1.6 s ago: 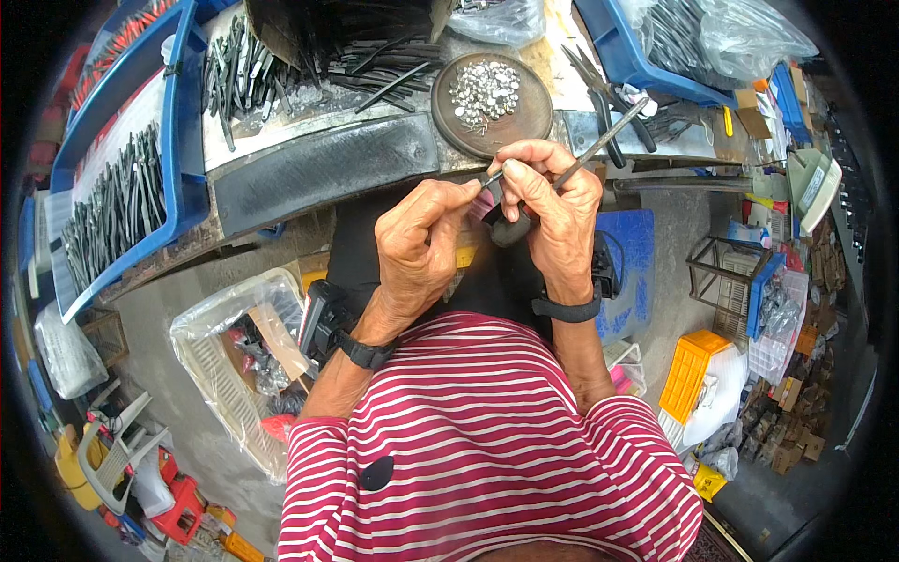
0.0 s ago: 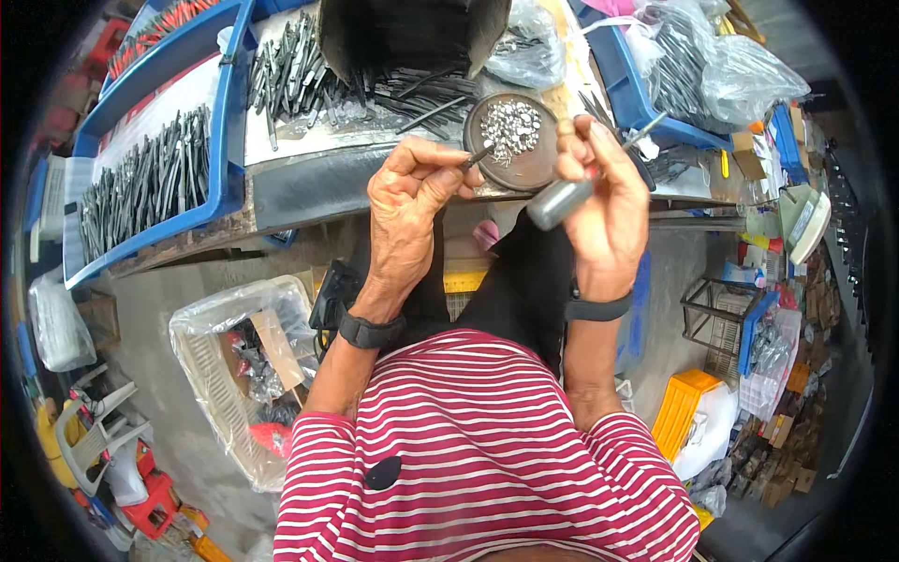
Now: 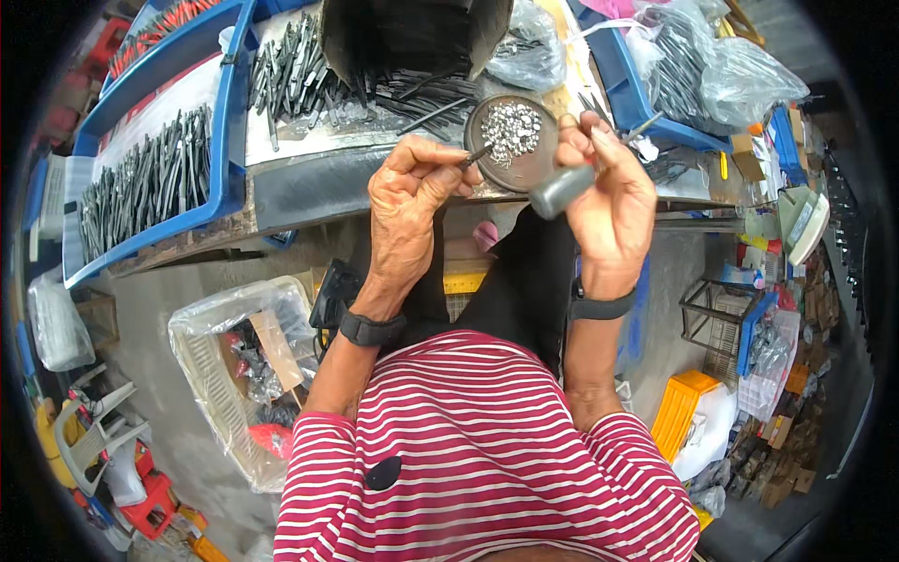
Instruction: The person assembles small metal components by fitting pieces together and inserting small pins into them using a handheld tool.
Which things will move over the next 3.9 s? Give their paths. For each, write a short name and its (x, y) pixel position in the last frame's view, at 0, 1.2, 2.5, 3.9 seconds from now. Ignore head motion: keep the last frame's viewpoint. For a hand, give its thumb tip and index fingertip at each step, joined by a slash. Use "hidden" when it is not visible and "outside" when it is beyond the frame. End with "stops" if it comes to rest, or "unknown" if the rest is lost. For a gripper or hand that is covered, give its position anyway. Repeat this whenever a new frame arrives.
metal rod tool with dark gray handle: (596, 167) (667, 133) (582, 204) (551, 196)
slim dark metal strip: (471, 160) (470, 161) (472, 182) (486, 189)
left hand: (459, 166)/(462, 158) (462, 166)/(464, 155) (462, 197)/(465, 182) (472, 201)/(477, 190)
right hand: (602, 127)/(587, 112) (663, 126)/(668, 102) (554, 186)/(551, 177) (537, 193)/(536, 177)

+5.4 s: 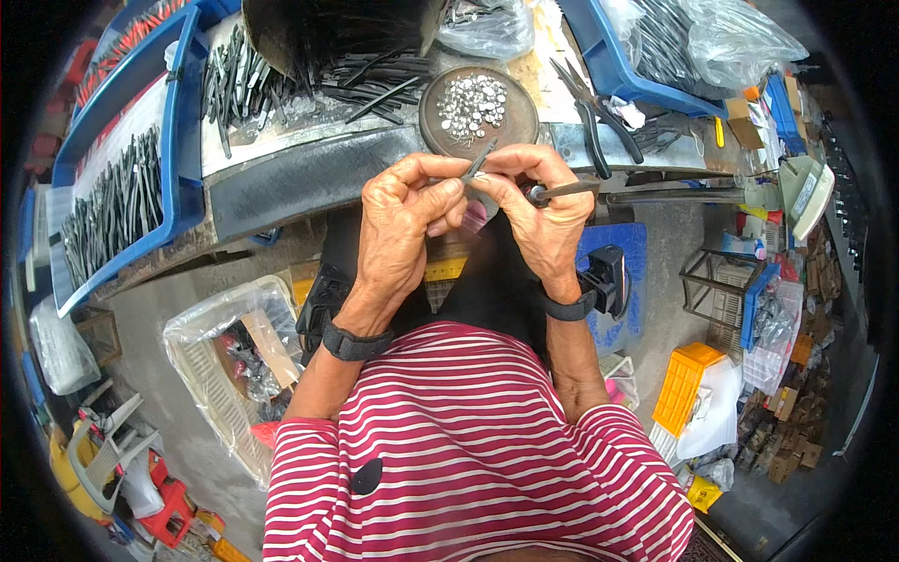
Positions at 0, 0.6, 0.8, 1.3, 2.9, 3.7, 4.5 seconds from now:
metal rod tool with dark gray handle: (542, 194) (555, 160) (546, 166) (546, 163) (521, 158) (513, 176) (507, 185)
slim dark metal strip: (471, 171) (484, 147) (484, 138) (469, 135) (272, 104) hidden hidden
left hand: (459, 184)/(467, 169) (477, 161)/(481, 145) (475, 152)/(481, 138) (460, 148)/(469, 133) (271, 116)/(263, 87) (236, 63)/(234, 35) (369, 107)/(365, 98)
right hand: (481, 177)/(496, 161) (495, 152)/(511, 120) (493, 142)/(506, 117) (497, 131)/(507, 106) (481, 140)/(477, 162) (471, 172)/(468, 180) (489, 176)/(494, 146)

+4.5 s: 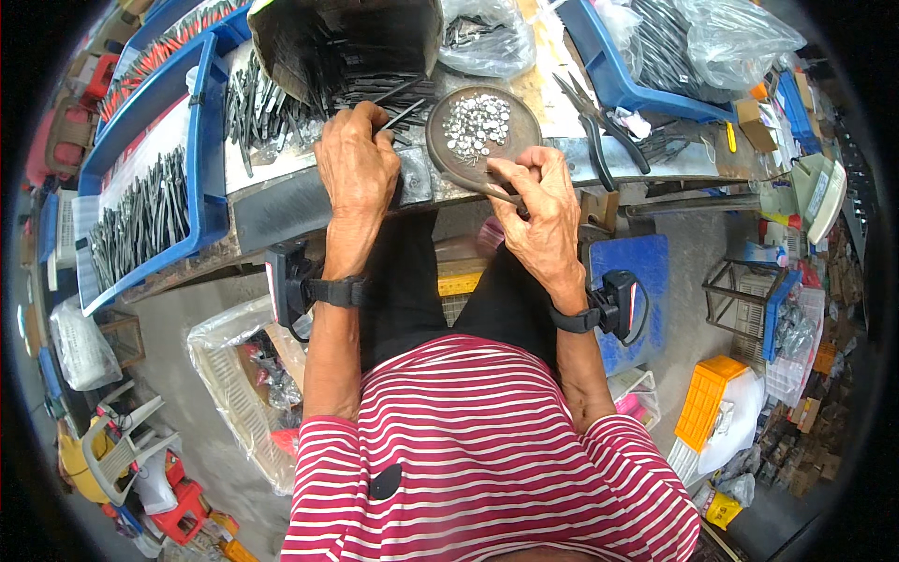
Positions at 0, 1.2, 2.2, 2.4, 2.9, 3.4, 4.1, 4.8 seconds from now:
metal rod tool with dark gray handle: (514, 201) (535, 185) (545, 176) (545, 184) (534, 201) (531, 202) (533, 197) (547, 206)
slim dark metal strip: hidden (417, 165) (451, 204) (456, 214) (469, 193) (470, 190) stops
left hand: (381, 129)/(377, 119) (414, 167)/(415, 154) (465, 196)/(467, 185) (474, 198)/(473, 192) (478, 200)/(472, 199) (472, 201)/(473, 194) (474, 201)/(477, 195) (465, 191)/(460, 183)
right hand: (497, 192)/(500, 163) (509, 174)/(513, 166) (495, 167)/(492, 157) (495, 171)/(494, 158) (490, 189)/(489, 170) (490, 188)/(490, 170) (489, 186)/(497, 169) (507, 195)/(506, 161)

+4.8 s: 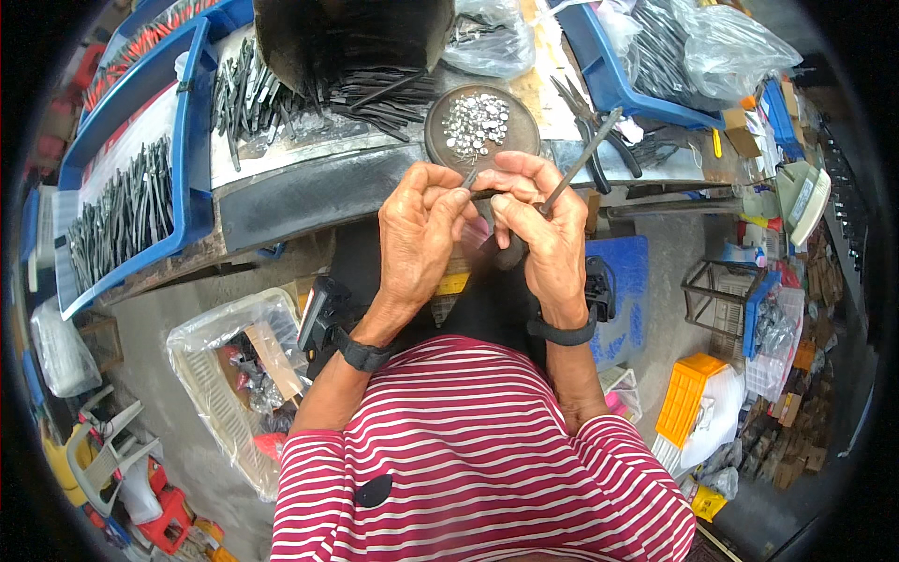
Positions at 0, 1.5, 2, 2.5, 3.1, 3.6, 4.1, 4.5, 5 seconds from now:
metal rod tool with dark gray handle: (545, 207) (518, 187) (518, 186) (538, 195) (547, 195) (544, 174) (549, 167) (549, 167) (544, 173)
slim dark metal strip: (469, 183) (453, 190) (454, 186) (468, 183) (474, 186) (477, 171) (479, 169) (477, 164) (478, 157)
left hand: (462, 190)/(457, 182) (452, 198)/(455, 183) (452, 194)/(456, 179) (461, 190)/(465, 176) (467, 193)/(473, 179) (466, 182)/(475, 166) (471, 180)/(479, 167) (466, 176)/(479, 161) (466, 174)/(476, 158)
right hand: (506, 194)/(504, 160) (494, 189)/(501, 170) (494, 188)/(501, 174) (484, 187)/(490, 176) (487, 186)/(501, 167) (487, 167)/(502, 132) (493, 164)/(503, 127) (494, 160)/(500, 129) (488, 160)/(501, 129)

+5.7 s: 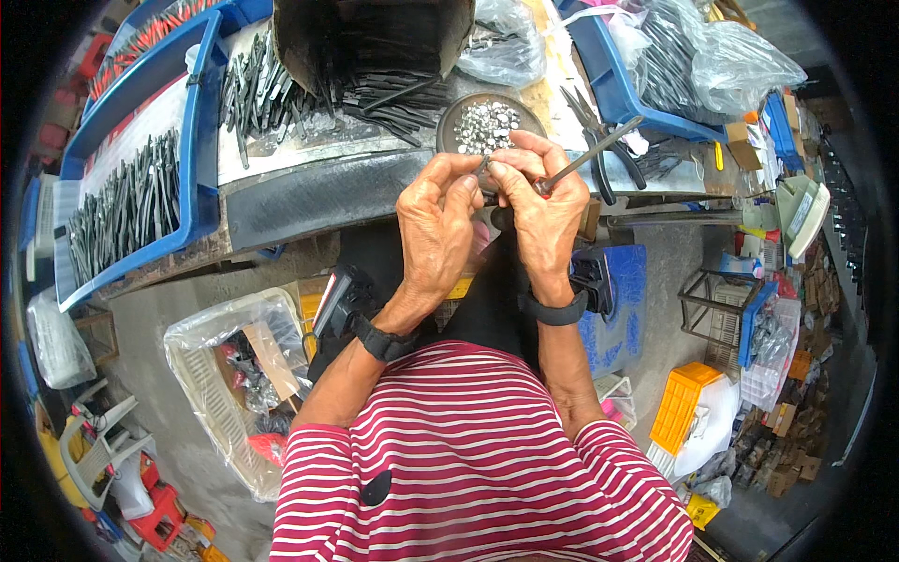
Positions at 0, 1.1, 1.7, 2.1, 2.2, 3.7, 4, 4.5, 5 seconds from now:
metal rod tool with dark gray handle: (546, 185) (548, 188) (543, 197) (548, 193) (546, 188) (567, 121) (540, 45) (528, 71) (538, 56)
left hand: (473, 180)/(481, 163) (490, 176)/(490, 160) (485, 175)/(487, 160) (485, 175)/(490, 163) (485, 179)/(491, 163) (482, 176)/(485, 160) (484, 184)/(486, 166) (474, 189)/(479, 174) (463, 188)/(468, 176)
right hand: (498, 164)/(510, 142) (510, 154)/(511, 145) (511, 159)/(509, 148) (509, 162)/(512, 148) (511, 161)/(512, 148) (542, 102)/(537, 111) (531, 45)/(521, 35) (523, 73)/(527, 56) (527, 63)/(546, 31)

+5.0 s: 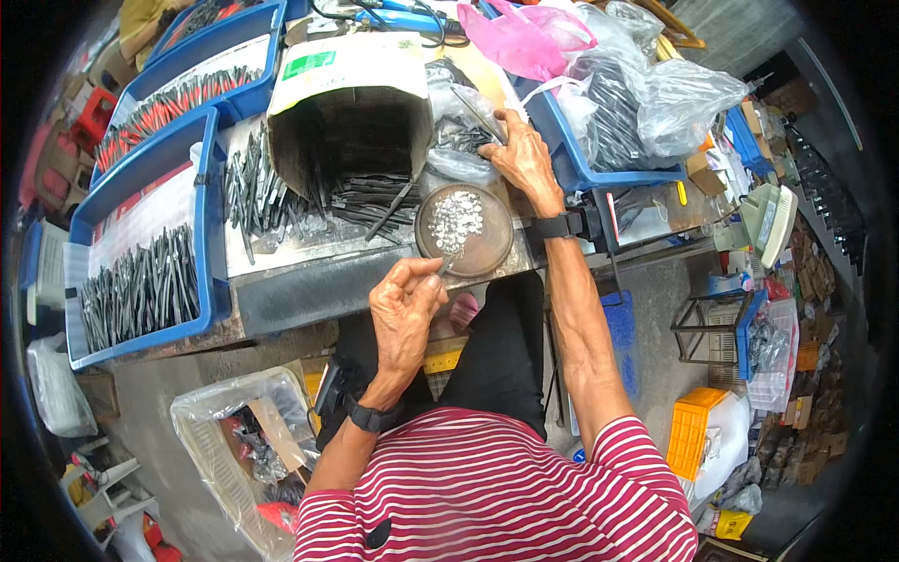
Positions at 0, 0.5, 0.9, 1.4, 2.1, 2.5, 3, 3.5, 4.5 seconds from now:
metal rod tool with dark gray handle: (499, 138) (500, 117) (533, 108) (562, 116) (561, 148) (522, 179) (512, 162) (514, 161) (508, 290)
clear plastic bag of small black parts: (462, 138) (462, 134) (471, 126) (489, 129) (507, 144) stops
right hand: (489, 146)/(503, 111) (486, 125)/(497, 124) (513, 110)/(522, 104) (539, 111)/(549, 101) (551, 139)/(565, 114) (520, 182)/(529, 163) (508, 165)/(515, 154) (510, 162)/(517, 157) (473, 302)/(471, 292)

